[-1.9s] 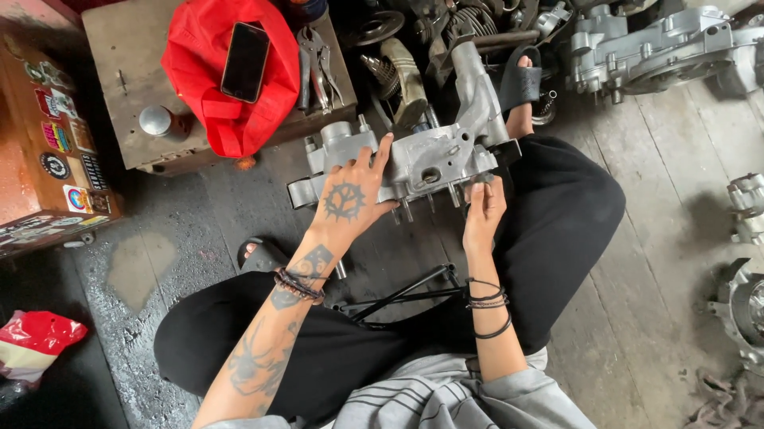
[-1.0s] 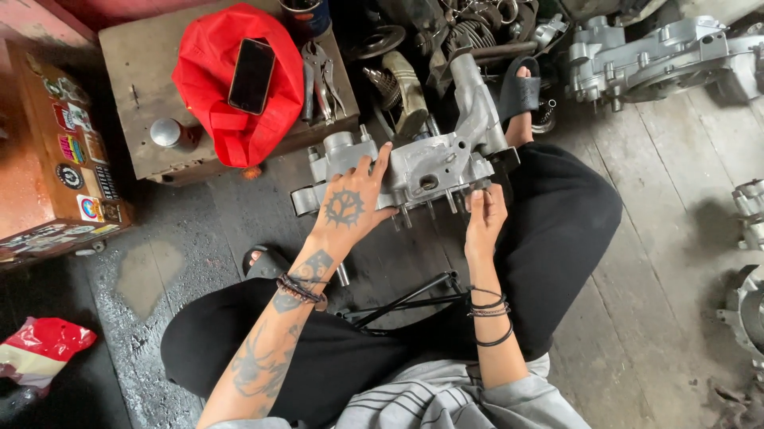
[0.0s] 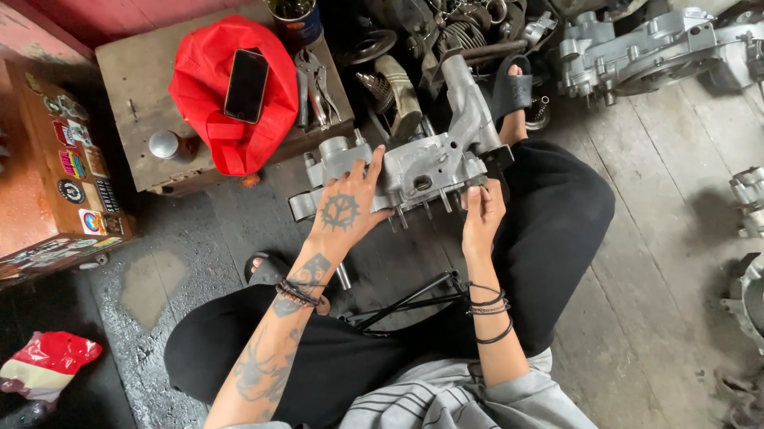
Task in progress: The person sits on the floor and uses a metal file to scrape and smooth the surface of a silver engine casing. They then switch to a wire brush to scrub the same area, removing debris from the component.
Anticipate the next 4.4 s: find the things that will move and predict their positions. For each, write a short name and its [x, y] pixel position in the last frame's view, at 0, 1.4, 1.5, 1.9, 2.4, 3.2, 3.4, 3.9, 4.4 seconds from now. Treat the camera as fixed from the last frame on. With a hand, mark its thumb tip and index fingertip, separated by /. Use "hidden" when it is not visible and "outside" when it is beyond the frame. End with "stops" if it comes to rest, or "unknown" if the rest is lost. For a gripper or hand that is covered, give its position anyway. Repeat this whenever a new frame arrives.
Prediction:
bent metal file: [472, 193] [465, 197] [464, 197] [469, 194] [456, 202] [455, 204] [452, 204] [493, 207] [505, 208]
left hand: [390, 213]/[380, 149] [390, 213]/[380, 148] [390, 213]/[380, 148] [390, 213]/[380, 149] [390, 212]/[381, 147] [389, 213]/[381, 147] [390, 212]/[381, 147] [396, 202]/[408, 142] [466, 163]/[471, 170]
right hand: [476, 185]/[468, 191] [466, 192]/[459, 196] [464, 192]/[457, 197] [476, 192]/[469, 197] [461, 196]/[454, 189] [467, 193]/[457, 192] [467, 190]/[456, 185] [498, 193]/[497, 192] [508, 188]/[500, 192]

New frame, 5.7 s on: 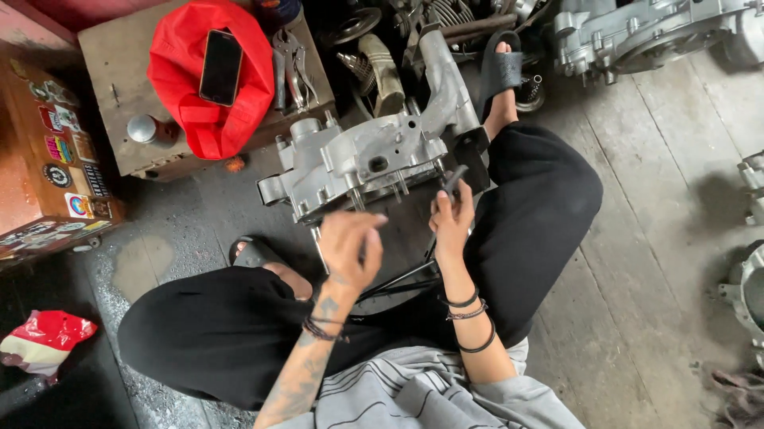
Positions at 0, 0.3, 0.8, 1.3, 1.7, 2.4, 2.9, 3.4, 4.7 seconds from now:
bent metal file: [444, 205] [473, 212] [468, 214] [461, 180] [483, 139] [473, 148] stops
left hand: [375, 232]/[386, 224] [426, 204]/[440, 175] [423, 198]/[433, 169] [386, 236]/[379, 236] [365, 205]/[311, 149] [380, 212]/[317, 149] stops
right hand: [442, 193]/[448, 176] [476, 194]/[484, 183] [468, 195]/[475, 186] [441, 179]/[449, 175] [442, 150]/[461, 142] [432, 167]/[450, 155] [438, 160]/[467, 149] [439, 161]/[466, 154] [438, 155]/[458, 136]

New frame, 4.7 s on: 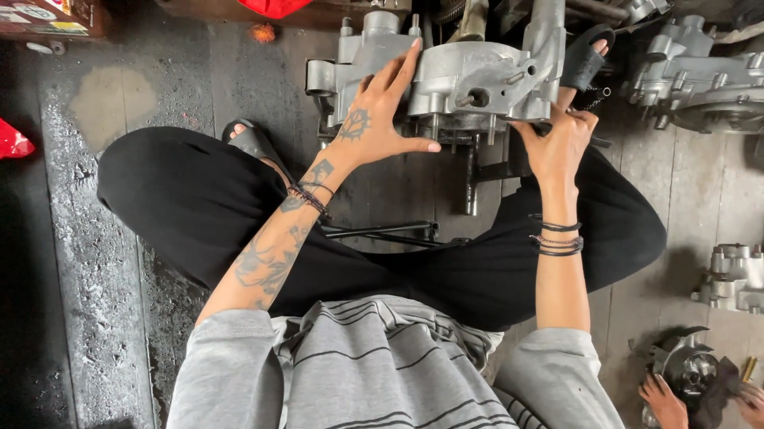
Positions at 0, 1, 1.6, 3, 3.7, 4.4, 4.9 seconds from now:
bent metal file: [552, 129] [556, 128] [544, 136] [553, 135] [552, 133] [552, 135] [571, 131]
right hand: [509, 119]/[538, 108] [511, 122]/[539, 110] [493, 131]/[515, 130] [503, 128]/[538, 95] [505, 125]/[535, 122] [506, 125]/[531, 125] [572, 121]/[571, 102]

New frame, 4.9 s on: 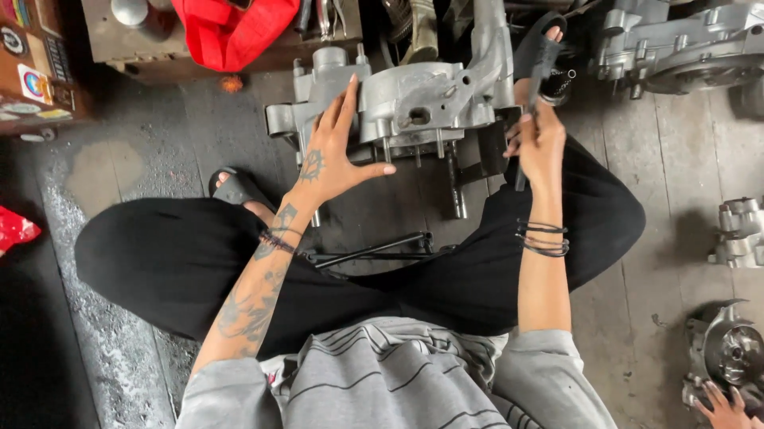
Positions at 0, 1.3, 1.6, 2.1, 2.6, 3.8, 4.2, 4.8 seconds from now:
bent metal file: [529, 125] [495, 61] [513, 82] [511, 98] [484, 51] [446, 180] [430, 176] [503, 150]
left hand: [399, 169]/[352, 79] [395, 97]/[391, 103] [382, 91]/[389, 91] [381, 104]/[387, 88] [372, 99]/[380, 89] [353, 182]/[364, 99] [357, 176]/[359, 89] [366, 175]/[363, 91]
right hand: [527, 116]/[523, 98] [461, 77]/[473, 85] [464, 102]/[489, 105] [472, 109]/[485, 120] [456, 58]/[460, 74] [462, 173]/[473, 158] [444, 157]/[455, 138] [476, 134]/[493, 153]

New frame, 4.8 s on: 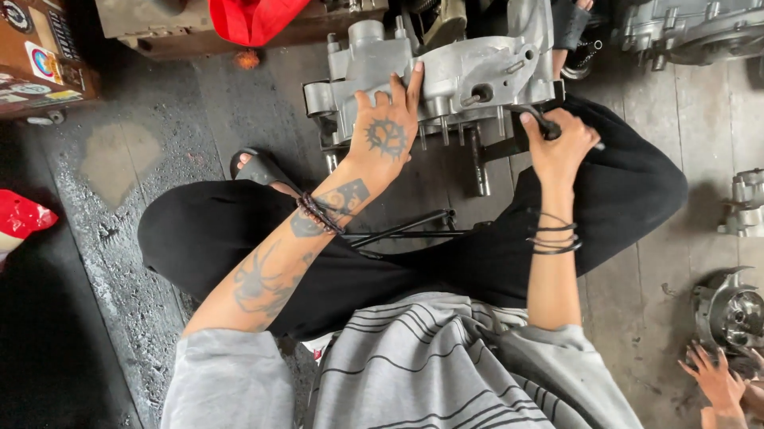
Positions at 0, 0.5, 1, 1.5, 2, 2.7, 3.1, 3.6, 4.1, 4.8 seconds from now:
bent metal file: [552, 129] [559, 101] [553, 113] [518, 133] [458, 156] [464, 187] [447, 182] [450, 147] [443, 160] [460, 159]
left hand: [410, 157]/[417, 69] [411, 154]/[418, 68] [409, 149]/[418, 67] [406, 153]/[415, 67] [407, 157]/[416, 67] [434, 207]/[424, 190] [439, 192]/[435, 206] [463, 145]/[459, 153] [450, 151]/[449, 165] [475, 140]/[478, 159]
right hand: [523, 112]/[539, 131] [512, 96]/[550, 114] [505, 108]/[537, 124] [509, 115]/[517, 145] [486, 117]/[468, 136] [469, 179]/[447, 168] [474, 180]/[436, 170] [428, 181]/[418, 192] [427, 191]/[419, 200] [436, 211]/[437, 212]

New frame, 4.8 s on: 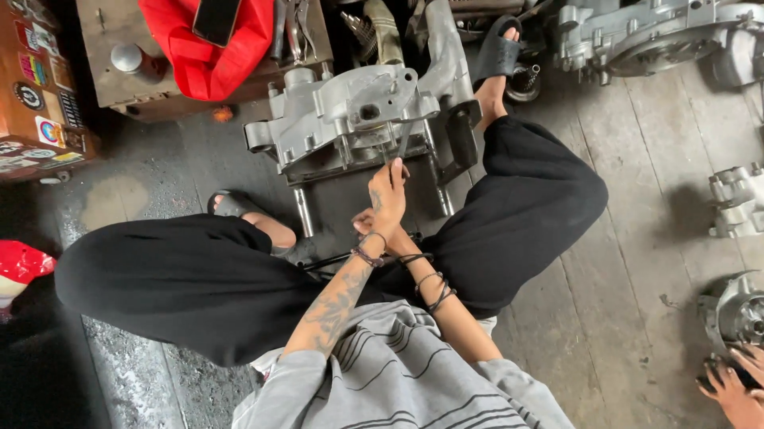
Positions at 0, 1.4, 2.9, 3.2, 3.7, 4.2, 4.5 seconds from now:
bent metal file: [392, 179] [417, 173] [383, 179] [382, 176] [380, 174] [388, 171] [382, 178]
left hand: [397, 159]/[407, 177] [415, 171]/[419, 190] [343, 156]/[347, 163] stops
right hand: [380, 229]/[381, 230] [406, 196]/[424, 160] [389, 171]/[400, 150] [382, 174]/[392, 154] [386, 167]/[393, 148] [397, 160]/[408, 140] [385, 175]/[396, 153]

